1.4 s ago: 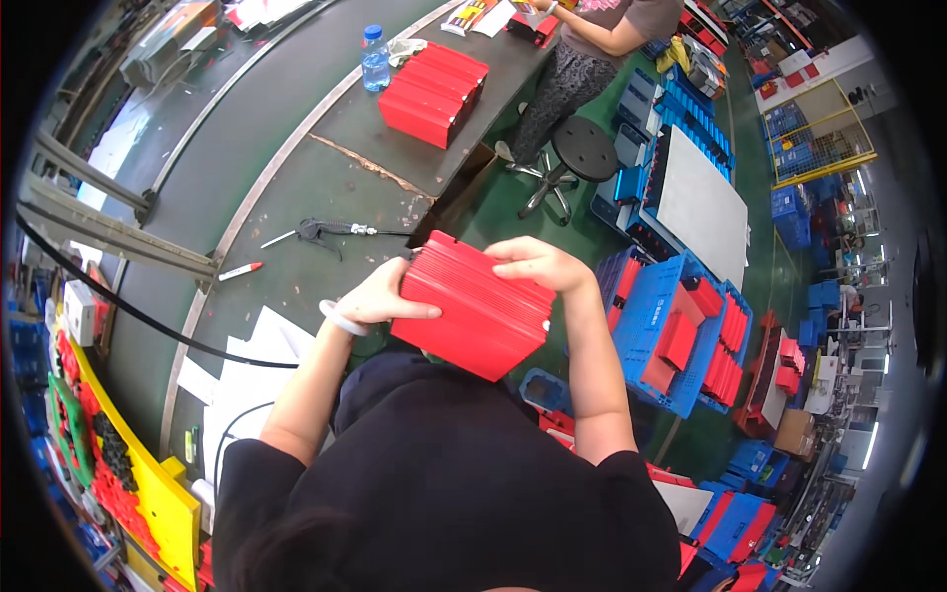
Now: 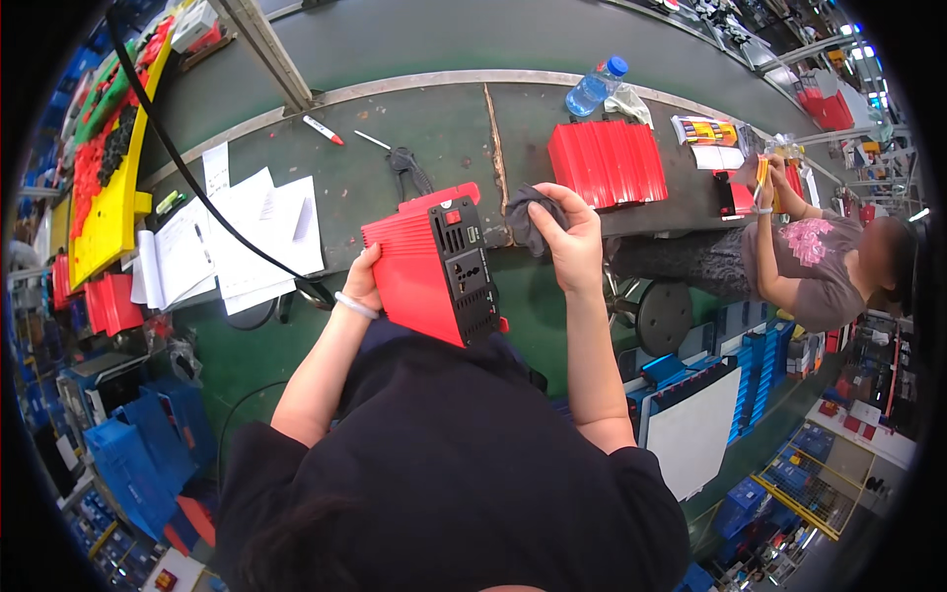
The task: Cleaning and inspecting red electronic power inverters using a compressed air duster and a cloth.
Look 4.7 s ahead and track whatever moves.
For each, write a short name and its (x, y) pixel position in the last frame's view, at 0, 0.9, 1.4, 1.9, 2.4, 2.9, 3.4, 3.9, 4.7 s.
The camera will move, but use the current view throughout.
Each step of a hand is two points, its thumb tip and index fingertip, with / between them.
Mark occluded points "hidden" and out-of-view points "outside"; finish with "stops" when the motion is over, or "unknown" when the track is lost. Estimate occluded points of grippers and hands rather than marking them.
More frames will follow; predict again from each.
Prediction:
red power inverter: (434, 269) (429, 267) (425, 273) (413, 258) (423, 239) (398, 250) (425, 262) (419, 288) (397, 211)
dark grey cloth: (530, 218) (551, 240) (419, 211) (424, 232) (530, 220) (411, 207) (418, 172) (395, 204) (559, 199)
left hand: (371, 245)/(406, 234) (397, 278)/(390, 223) (418, 288)/(405, 231) (416, 280)/(396, 227) (406, 271)/(383, 215) (422, 275)/(397, 222) (410, 278)/(393, 224) (411, 292)/(392, 236) (336, 209)/(359, 202)
right hand: (530, 207)/(533, 187) (557, 239)/(558, 220) (425, 225)/(424, 207) (431, 236)/(424, 222) (544, 220)/(543, 213) (415, 240)/(407, 228) (438, 208)/(440, 196) (410, 221)/(411, 209) (571, 190)/(580, 177)

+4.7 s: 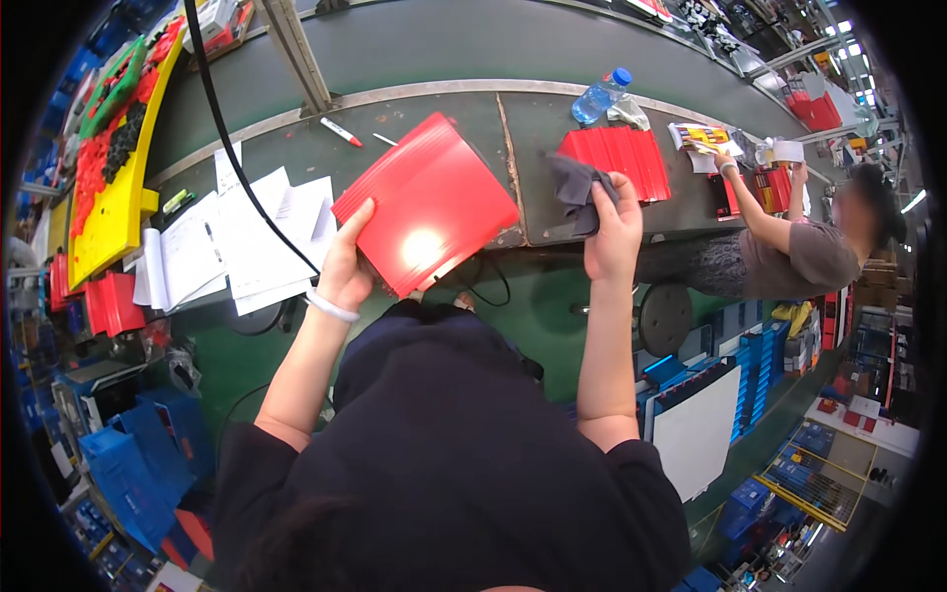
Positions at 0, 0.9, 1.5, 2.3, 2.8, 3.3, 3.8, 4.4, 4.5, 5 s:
red power inverter: (426, 204) (418, 181) (427, 158) (436, 158) (439, 148) (457, 153) (467, 172) (379, 291) (364, 307) (344, 360)
dark grey cloth: (580, 192) (447, 239) (545, 129) (527, 114) (480, 155) (600, 164) (548, 115) hidden hidden hidden
black air duster gun: hidden hidden hidden hidden hidden hidden hidden (440, 173) (444, 170) (478, 188)
left hand: (367, 200)/(387, 196) (363, 180)/(392, 185) (355, 165)/(396, 171) (370, 161)/(410, 169) (376, 147)/(414, 153) (381, 151)/(425, 157) (398, 160)/(446, 172) (340, 307)/(355, 302) (324, 330)/(341, 323) (323, 401)/(342, 379)
right hand: (591, 183)/(598, 172) (464, 267)/(459, 265) (546, 130)/(557, 123) (531, 115)/(542, 104) (490, 176)/(485, 155) (592, 153)/(602, 145) (544, 134)/(548, 115) (437, 185)/(463, 168) (441, 192)/(464, 175) (468, 223)/(456, 211)

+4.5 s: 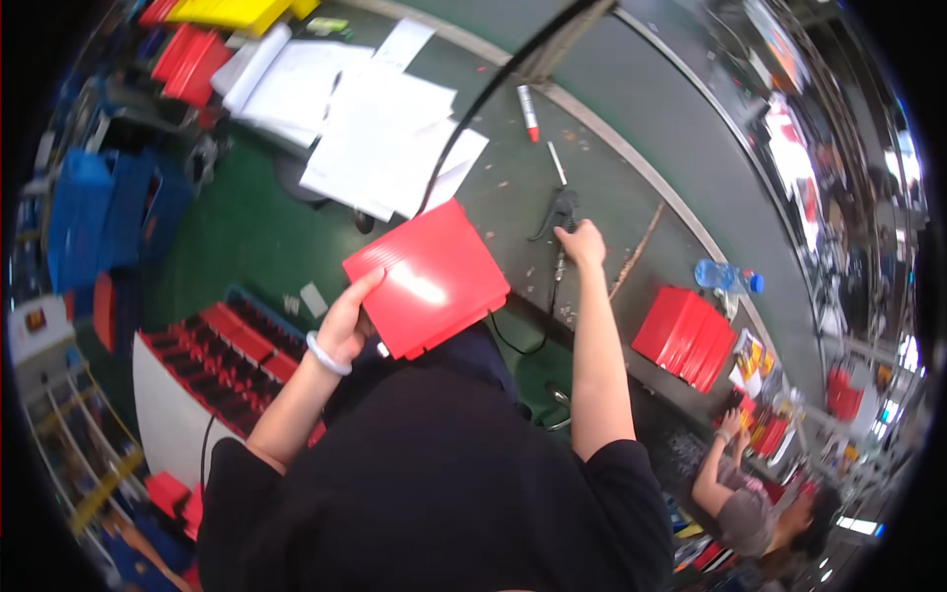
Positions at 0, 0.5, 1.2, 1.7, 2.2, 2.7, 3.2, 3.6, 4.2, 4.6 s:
red power inverter: (426, 281) (363, 302) (316, 346) (321, 354) (344, 355) (342, 359) (340, 352) (330, 351) (325, 347) (335, 348)
black air duster gun: (565, 212) (591, 279) (413, 388) (412, 381) (416, 348) (408, 337) (402, 357) (406, 358) (563, 197) (566, 181)
left hand: (376, 272)/(393, 275) (317, 322)/(347, 314) (283, 363)/(302, 355) (293, 367)/(306, 359) (349, 373)/(326, 366) (349, 378)/(325, 371) (348, 374)/(321, 364) (340, 372)/(310, 364) (281, 389)/(293, 348) unknown
right hand: (551, 229)/(577, 230) (565, 290)/(564, 271) (444, 384)/(448, 368) (435, 378)/(441, 368) (440, 358)/(452, 360) (433, 352)/(441, 353) (429, 368)/(438, 368) (432, 368)/(436, 366) (554, 202)/(559, 213) (550, 187)/(574, 193)

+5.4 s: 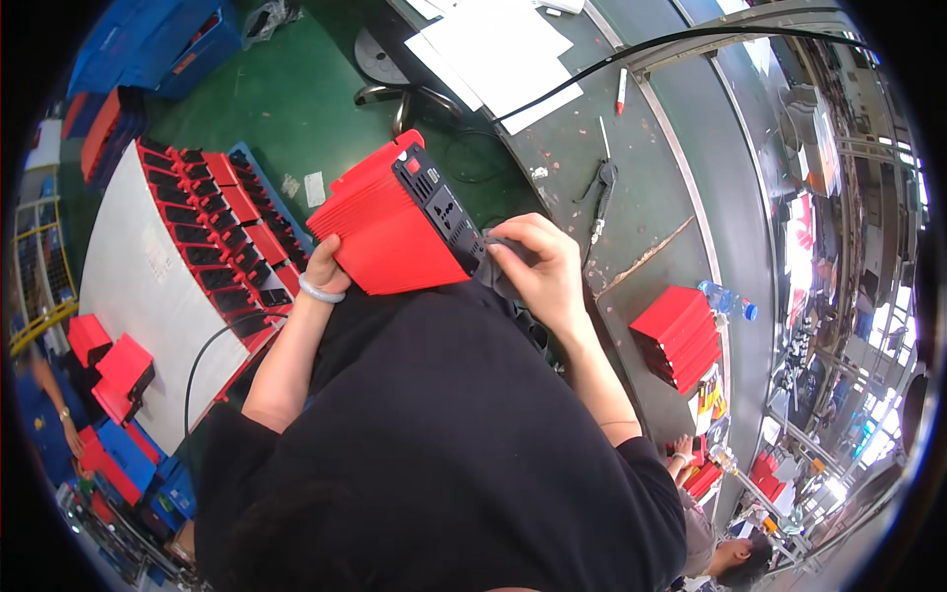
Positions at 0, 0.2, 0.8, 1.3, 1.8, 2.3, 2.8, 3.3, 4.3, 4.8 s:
red power inverter: (389, 218) (396, 221) hidden hidden (406, 213) (416, 216) (418, 218) (419, 221) hidden hidden
dark grey cloth: (503, 252) (490, 258) (481, 264) (486, 267) (491, 257) (494, 269) (507, 266) (501, 265) (513, 276) (515, 277)
right hand: (498, 249)/(498, 235) (478, 252)/(478, 239) (485, 261)/(472, 246) (485, 266)/(473, 255) (484, 264)/(468, 255) (494, 263)/(485, 254) (492, 256)/(490, 246) (493, 260)/(498, 253) (494, 248)/(503, 242) (496, 248)/(504, 244)

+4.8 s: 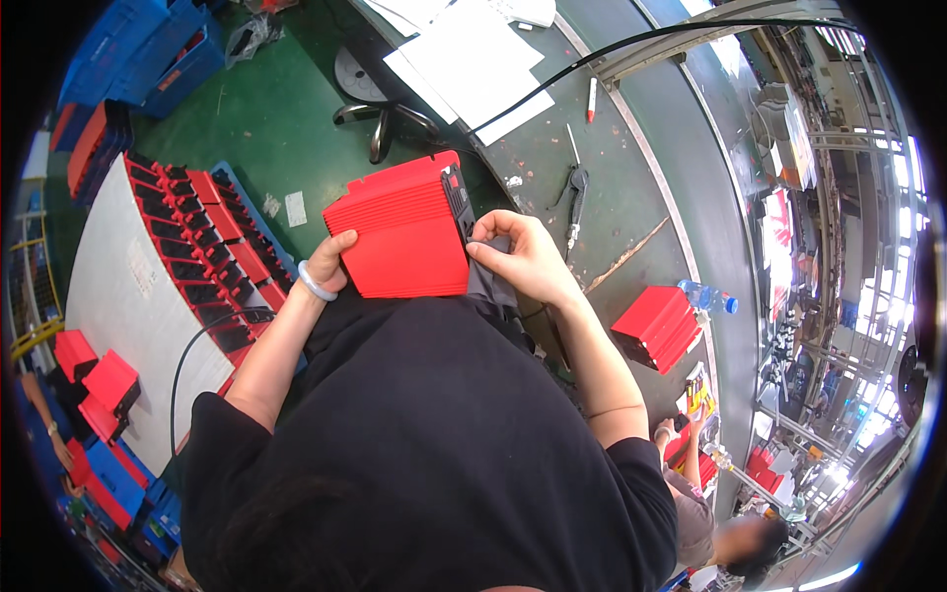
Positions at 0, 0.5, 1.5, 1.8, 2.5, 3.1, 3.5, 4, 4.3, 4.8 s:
red power inverter: hidden hidden (454, 207) (482, 209) (504, 204) (487, 246) (479, 266) (485, 256) (496, 248) (566, 266)
dark grey cloth: (493, 278) (492, 281) hidden hidden (525, 273) (536, 274) (491, 275) (508, 268) (535, 304) hidden
right hand: (473, 251)/(480, 247) (474, 253)/(481, 247) (523, 196)/(496, 190) (537, 201)/(505, 191) (550, 241)/(527, 218) (534, 269)/(542, 258) (486, 298)/(495, 284) (502, 277)/(517, 267) (544, 313)/(551, 304) (541, 298)/(596, 272)

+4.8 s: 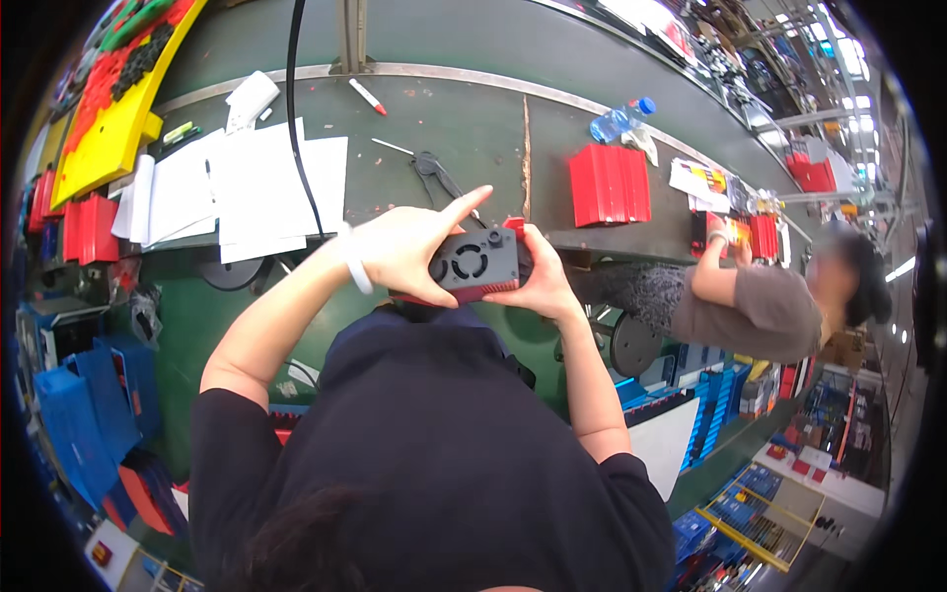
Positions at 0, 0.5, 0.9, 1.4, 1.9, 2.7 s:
red power inverter: (473, 265) (494, 221) (508, 212) (483, 200) (466, 229) (497, 229)
dark grey cloth: hidden hidden hidden (579, 241) (508, 206) (551, 290)
left hand: (444, 298)/(483, 187) (432, 112)/(438, 118) (461, 166)/(457, 151) (475, 195)/(474, 154) (479, 217)/(482, 181) (478, 221)/(488, 176)
right hand: (488, 296)/(505, 232) (518, 248)/(534, 199) (519, 239)/(548, 204) (564, 246)/(585, 218) (509, 214)/(512, 197) (535, 300)/(556, 252)

